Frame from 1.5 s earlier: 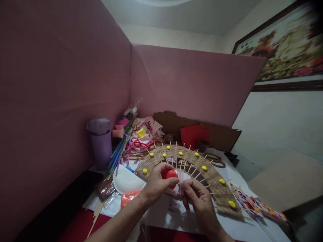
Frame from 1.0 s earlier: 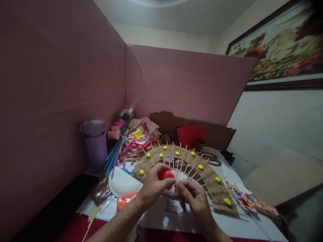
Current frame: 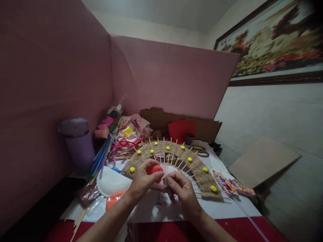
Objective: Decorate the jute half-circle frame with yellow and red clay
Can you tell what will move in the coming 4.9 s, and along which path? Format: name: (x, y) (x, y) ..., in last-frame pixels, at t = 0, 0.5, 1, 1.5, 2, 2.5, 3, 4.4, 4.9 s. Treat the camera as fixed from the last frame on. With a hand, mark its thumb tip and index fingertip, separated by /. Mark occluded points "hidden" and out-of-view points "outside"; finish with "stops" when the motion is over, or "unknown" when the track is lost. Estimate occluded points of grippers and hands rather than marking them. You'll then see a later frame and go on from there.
bag of red clay: (157, 173) (158, 173) (157, 173) (167, 168) (160, 173) (161, 169) (161, 173) (158, 174) (159, 177)
left hand: (164, 172)/(160, 167) (163, 173)/(162, 168) (163, 172)/(163, 165) (168, 179)/(165, 189) (167, 186)/(162, 195) (164, 179)/(162, 192) (166, 181)/(164, 191) (163, 168)/(160, 171) (163, 167)/(160, 173)
right hand: (168, 177)/(166, 185) (168, 178)/(165, 185) (168, 179)/(168, 185) (169, 183)/(166, 185) (174, 178)/(171, 181) (172, 182)/(164, 175) (172, 177)/(167, 174) (165, 179)/(163, 179) (165, 180)/(163, 178)

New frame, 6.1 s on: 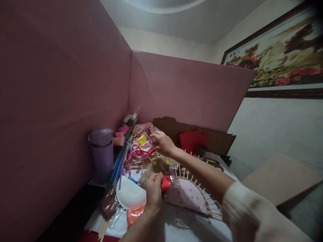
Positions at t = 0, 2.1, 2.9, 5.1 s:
bag of red clay: (166, 182) hidden (133, 168) (134, 168)
bag of yellow clay: (142, 140) hidden (122, 161) (122, 162)
right hand: (154, 142)/(150, 139) (137, 149)/(137, 138) unknown

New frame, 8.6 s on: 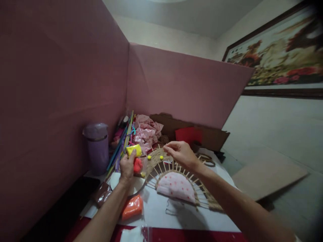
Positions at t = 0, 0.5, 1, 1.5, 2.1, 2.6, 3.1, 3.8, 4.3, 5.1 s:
bag of red clay: (138, 165) (157, 185) (147, 170) (135, 153) (116, 148) (127, 149) (144, 157) (183, 174) (178, 182) (177, 185)
bag of yellow clay: (134, 151) (163, 162) (171, 169) (154, 179) (130, 160) (133, 166) stops
white half paper plate: (129, 184) (129, 184) (129, 184) (129, 184) (129, 184) (129, 184) (129, 184) (129, 184) (129, 184) (112, 170)
bag of orange clay: (133, 208) (133, 208) (133, 208) (133, 208) (133, 208) (133, 208) (133, 208) (133, 208) (130, 199) hidden
left hand: (136, 150)/(136, 153) (165, 165)/(165, 170) (148, 151)/(150, 159) (135, 149)/(132, 144) (111, 142)/(106, 139) (128, 143)/(122, 141) (149, 153)/(144, 148) outside/(168, 209) (136, 218)/(139, 198) (123, 180)/(126, 177)
right hand: (164, 147)/(162, 152) (170, 174)/(169, 174) (181, 179)/(181, 182) (164, 184)/(166, 186) (131, 152)/(131, 156) (152, 183)/(148, 186) (165, 183)/(162, 186) (191, 180)/(190, 183) (189, 186)/(188, 188) (188, 188)/(187, 191)

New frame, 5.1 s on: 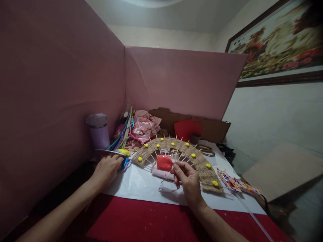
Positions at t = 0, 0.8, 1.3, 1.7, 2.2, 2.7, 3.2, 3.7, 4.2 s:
white half paper plate: (109, 152) (119, 151) (124, 151) (122, 151) (122, 152) (120, 153) (117, 156) stops
light purple pipe cleaner: hidden hidden hidden hidden hidden (121, 175) (129, 119) (130, 123) (130, 124)
left hand: (119, 163)/(124, 162) (131, 163)/(134, 160) (118, 160)/(122, 161) (128, 166)/(131, 168) (121, 163)/(120, 169) (115, 149)/(112, 156) (122, 123)/(121, 125) (134, 122)/(133, 122) (180, 162)/(178, 161)
right hand: (174, 165)/(174, 169) (174, 165)/(173, 169) (174, 164)/(173, 169) (173, 164)/(172, 169) (173, 164)/(172, 169) (173, 164)/(172, 170) (173, 164)/(172, 169) (174, 161)/(173, 167) (180, 157)/(177, 163)

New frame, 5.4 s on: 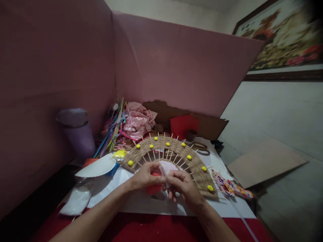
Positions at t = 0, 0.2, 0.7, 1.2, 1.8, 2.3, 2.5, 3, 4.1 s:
bag of red clay: (154, 184) (155, 184) (169, 165) (165, 163) (164, 162) (161, 166) (164, 167) (162, 171) (161, 171)
left hand: (167, 181)/(165, 176) (168, 182)/(166, 176) (167, 172)/(160, 177) (168, 177)/(163, 187) (167, 173)/(163, 186) (166, 178)/(163, 187) (158, 159)/(158, 159) (163, 162)/(163, 165) (159, 158)/(159, 165)
right hand: (168, 176)/(167, 185) (167, 179)/(166, 184) (171, 178)/(170, 183) (170, 179)/(168, 183) (172, 178)/(169, 180) (172, 177)/(164, 169) (173, 175)/(168, 165) (170, 179)/(163, 174) (167, 176)/(162, 175)

